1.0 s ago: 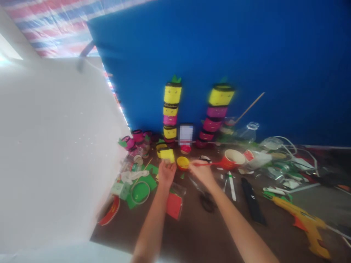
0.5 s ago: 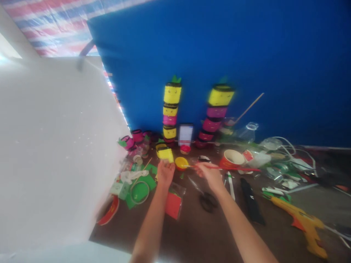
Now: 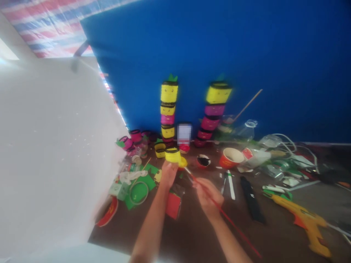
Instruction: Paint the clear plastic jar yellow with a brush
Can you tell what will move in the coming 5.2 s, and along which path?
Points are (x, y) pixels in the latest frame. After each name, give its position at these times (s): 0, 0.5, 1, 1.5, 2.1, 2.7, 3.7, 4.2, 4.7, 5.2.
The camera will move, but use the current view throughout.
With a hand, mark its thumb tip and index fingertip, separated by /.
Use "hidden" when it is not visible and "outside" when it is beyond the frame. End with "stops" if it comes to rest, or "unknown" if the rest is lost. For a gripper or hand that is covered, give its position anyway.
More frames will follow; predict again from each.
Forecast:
long red paintbrush: (218, 207) (221, 211) (223, 211) (225, 213) (223, 216) stops
right hand: (197, 185)/(195, 181) (198, 187)/(195, 184) (200, 186)/(196, 183) (199, 188)/(196, 187) (197, 189)/(193, 188) stops

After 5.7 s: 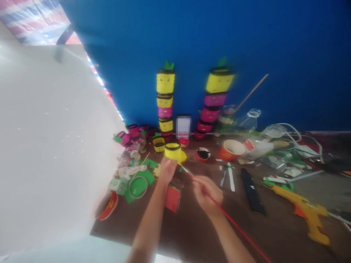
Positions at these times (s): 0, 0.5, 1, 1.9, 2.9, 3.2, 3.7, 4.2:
right hand: (197, 183)/(194, 182) (196, 185)/(192, 183) (195, 185)/(191, 182) (199, 178)/(195, 175) (202, 180)/(197, 178) stops

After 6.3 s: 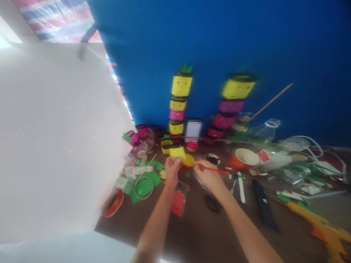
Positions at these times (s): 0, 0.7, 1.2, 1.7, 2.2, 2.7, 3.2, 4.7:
long red paintbrush: (212, 169) (246, 195) (234, 212) (236, 214) (236, 217) (234, 219) (232, 220) (231, 220)
left hand: (179, 159)/(175, 158) (177, 159)/(177, 156) (183, 163)/(181, 157) stops
right hand: (197, 165)/(195, 168) (215, 173)/(213, 170) (209, 184)/(206, 182) (210, 186)/(205, 184) (211, 189)/(207, 186) (208, 190)/(204, 187) stops

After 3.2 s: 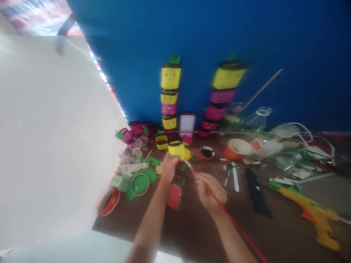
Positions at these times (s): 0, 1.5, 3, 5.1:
long red paintbrush: (224, 209) (223, 209) (225, 211) (230, 205)
left hand: (178, 158)/(176, 152) (178, 159)/(176, 152) (176, 157)/(177, 149) (169, 154)/(173, 149)
right hand: (201, 181)/(197, 178) (201, 182)/(197, 180) (201, 183)/(197, 182) (214, 182)/(211, 175)

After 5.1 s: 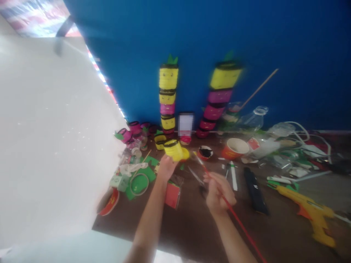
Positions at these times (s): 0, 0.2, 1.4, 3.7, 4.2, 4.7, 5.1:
yellow-painted plastic jar with black rim: (173, 150) (167, 150) (186, 163) (174, 179) (173, 175) (172, 153) (174, 153)
long red paintbrush: (227, 203) (224, 204) (205, 193) (201, 208) (201, 208) (223, 213) (227, 201)
left hand: (168, 154)/(172, 149) (160, 153)/(172, 151) (182, 169)/(189, 164) unknown
right hand: (212, 181)/(208, 174) (213, 180)/(207, 170) (186, 177)/(204, 163) (178, 196)/(191, 178) (178, 194)/(191, 174) (202, 183)/(198, 179) (206, 179)/(202, 175)

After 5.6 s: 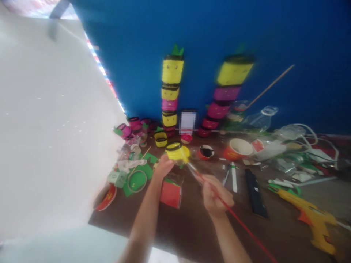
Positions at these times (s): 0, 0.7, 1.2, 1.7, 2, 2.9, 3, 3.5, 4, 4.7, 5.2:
long red paintbrush: (227, 205) (222, 210) (222, 211) (223, 210) (222, 210) (221, 211) (221, 211) (221, 212) stops
right hand: (206, 183)/(202, 179) (203, 185)/(197, 183) (204, 185)/(198, 184) (204, 185)/(198, 183) (204, 185)/(199, 183) (202, 185)/(196, 183) stops

